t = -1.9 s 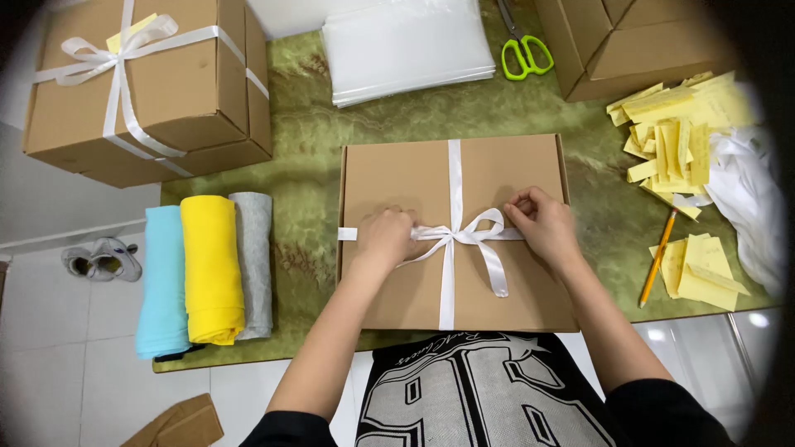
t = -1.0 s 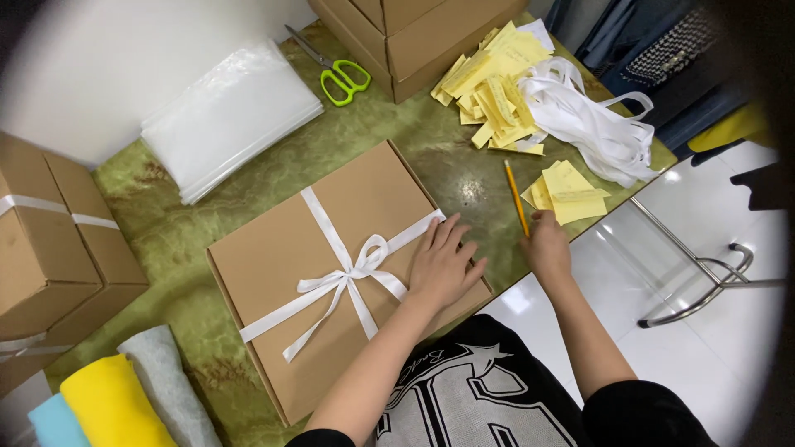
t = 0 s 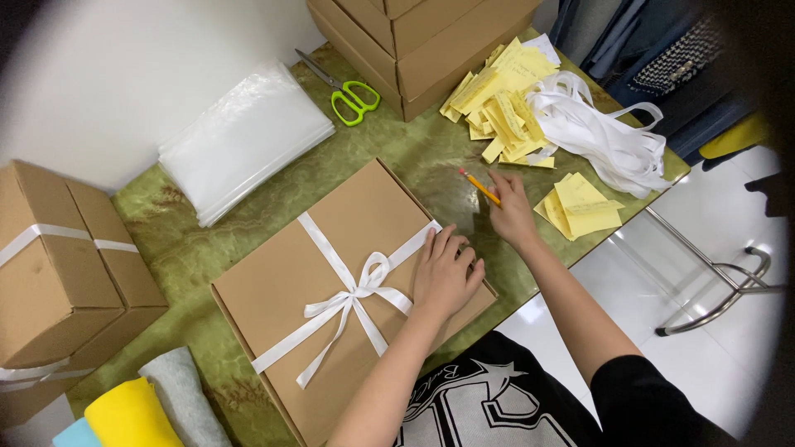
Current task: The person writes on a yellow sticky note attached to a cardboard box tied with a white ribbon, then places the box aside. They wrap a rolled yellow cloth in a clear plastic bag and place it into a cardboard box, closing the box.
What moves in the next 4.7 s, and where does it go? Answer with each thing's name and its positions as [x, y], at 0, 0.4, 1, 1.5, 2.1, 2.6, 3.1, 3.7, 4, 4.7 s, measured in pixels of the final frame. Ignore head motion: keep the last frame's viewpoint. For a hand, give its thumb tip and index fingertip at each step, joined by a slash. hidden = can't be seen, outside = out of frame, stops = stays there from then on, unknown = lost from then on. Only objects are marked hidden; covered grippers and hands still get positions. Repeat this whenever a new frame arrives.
orange pencil with pink eraser: [483, 190] [455, 171] [455, 166] [462, 160] [392, 382] [399, 202] [378, 188] [378, 200] [391, 230] [389, 232]
folded yellow sticky note: [493, 150] [493, 150] [495, 148] [450, 182] [364, 248] [359, 263] [342, 250] [308, 269] stops
left hand: [482, 260]/[469, 265] [482, 259]/[469, 264] [480, 267]/[467, 269] [464, 282]/[463, 279] [381, 253]/[380, 239] [372, 269]/[371, 247] [347, 260]/[324, 233] [348, 264]/[323, 235] [353, 266]/[325, 233] [354, 268]/[330, 234]
right hand: [492, 191]/[490, 172] [466, 183]/[480, 162] [469, 180]/[489, 159] [468, 178]/[481, 148] [400, 317]/[369, 293] [390, 238]/[397, 232] [383, 222]/[393, 210] [356, 209]/[349, 227] [351, 247]/[352, 235] [354, 255]/[355, 253]

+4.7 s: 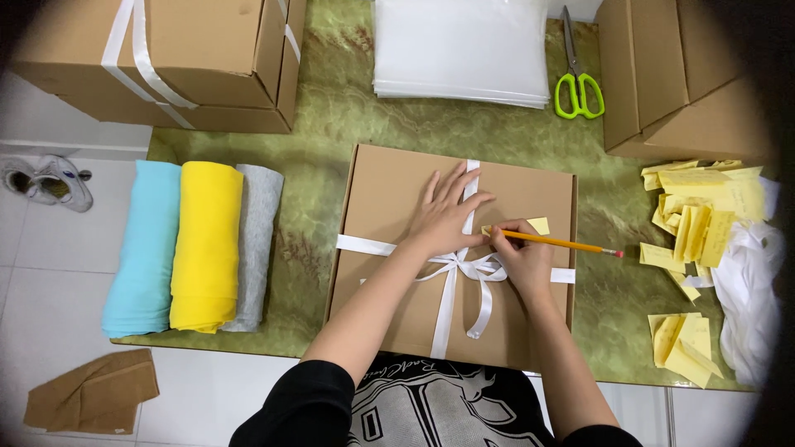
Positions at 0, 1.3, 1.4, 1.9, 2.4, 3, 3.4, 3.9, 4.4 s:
orange pencil with pink eraser: [555, 242] [559, 245] [559, 245] [566, 243] [569, 240] [570, 243] [574, 241] [576, 251] [574, 258]
right hand: [492, 229]/[494, 228] [496, 234]/[497, 227] [494, 233]/[496, 227] [499, 234]/[499, 229] [503, 232]/[502, 227] [506, 232]/[505, 228] [509, 230]/[508, 226] [512, 232]/[512, 225] [515, 236]/[514, 230]

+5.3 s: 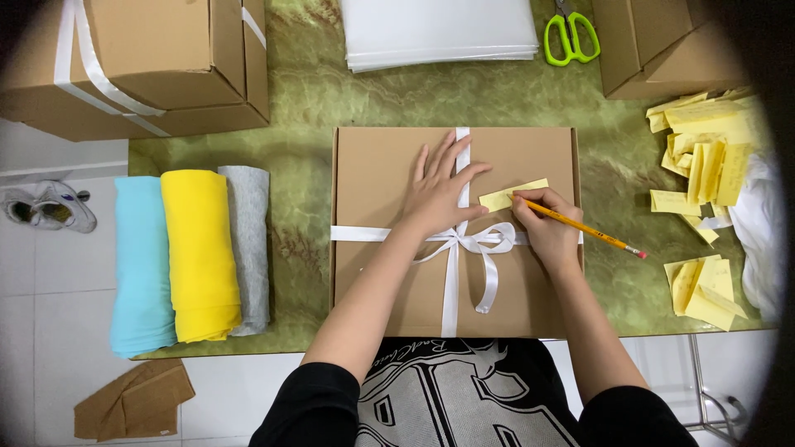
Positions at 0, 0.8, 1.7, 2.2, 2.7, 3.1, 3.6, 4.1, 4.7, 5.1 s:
orange pencil with pink eraser: [579, 226] [582, 225] [585, 225] [585, 225] [587, 224] [604, 221] [595, 223] stops
right hand: [517, 200]/[516, 192] [520, 201]/[519, 194] [525, 199]/[524, 192] [526, 197]/[525, 192] [527, 194]/[527, 189] [536, 196]/[537, 188] [531, 196]/[531, 188] [537, 196]/[536, 189] [541, 195]/[541, 188] [545, 195]/[545, 188]

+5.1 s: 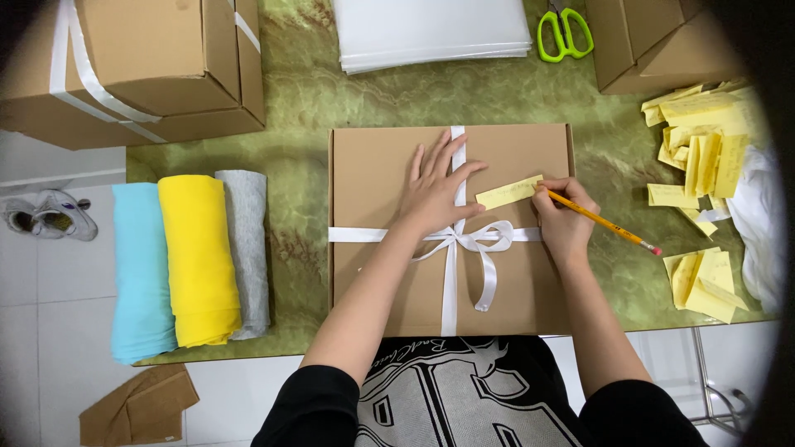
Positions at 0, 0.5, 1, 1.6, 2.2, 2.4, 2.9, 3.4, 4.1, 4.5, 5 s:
orange pencil with pink eraser: [599, 220] [603, 219] [603, 219] [579, 229] [564, 224] [560, 224] [565, 225] [617, 217] [578, 223] stops
left hand: [482, 211]/[484, 166] [483, 212]/[484, 166] [484, 210]/[484, 167] [483, 211]/[484, 166] [482, 210]/[484, 166] [482, 210]/[484, 167] [482, 211]/[485, 167] [482, 209]/[485, 167] [484, 209]/[492, 170] [484, 209]/[487, 185] [482, 208]/[487, 186]
right hand: [542, 190]/[542, 183] [545, 189]/[544, 183] [548, 190]/[546, 183] [520, 192]/[523, 185] [498, 210]/[497, 202] [496, 206]/[496, 198] [499, 207]/[499, 199] [550, 182]/[551, 176] [508, 201]/[510, 189] [501, 205]/[503, 197] [506, 206]/[507, 199]

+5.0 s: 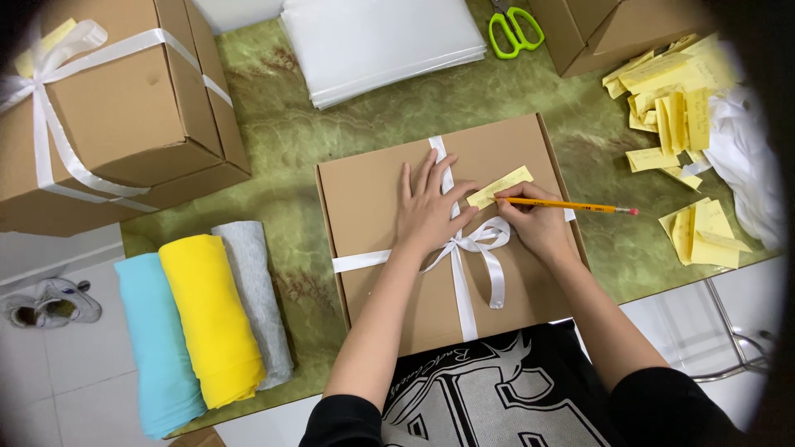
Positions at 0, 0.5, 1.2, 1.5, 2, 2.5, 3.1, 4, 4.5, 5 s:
orange pencil with pink eraser: [566, 205] [569, 205] [570, 207] [572, 206] [571, 210] [570, 213] [571, 211] [585, 205] stops
right hand: [497, 203]/[497, 196] [499, 203]/[499, 195] [503, 201]/[502, 194] [505, 200]/[504, 193] [510, 200]/[507, 193] [511, 199]/[510, 192] [513, 195]/[510, 187] [520, 193]/[518, 185] [524, 191]/[523, 183] [525, 188]/[524, 181]

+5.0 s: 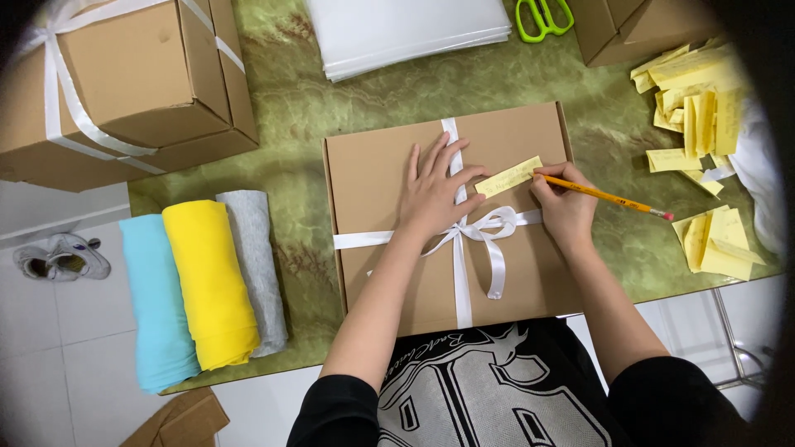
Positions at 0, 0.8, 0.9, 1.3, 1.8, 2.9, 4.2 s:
orange pencil with pink eraser: [602, 195] [604, 199] [600, 201] [605, 199] [602, 203] [649, 147] [649, 147]
left hand: [483, 198]/[484, 175] [484, 199]/[485, 174] [483, 198]/[485, 174] [484, 197]/[486, 175] [484, 198]/[487, 175] [487, 197]/[489, 173] [463, 192]/[448, 176]
right hand: [537, 178]/[537, 170] [541, 177]/[540, 171] [541, 177]/[540, 169] [545, 175]/[544, 169] [545, 176]/[545, 170] [597, 150]/[594, 151] [541, 161]/[551, 141]

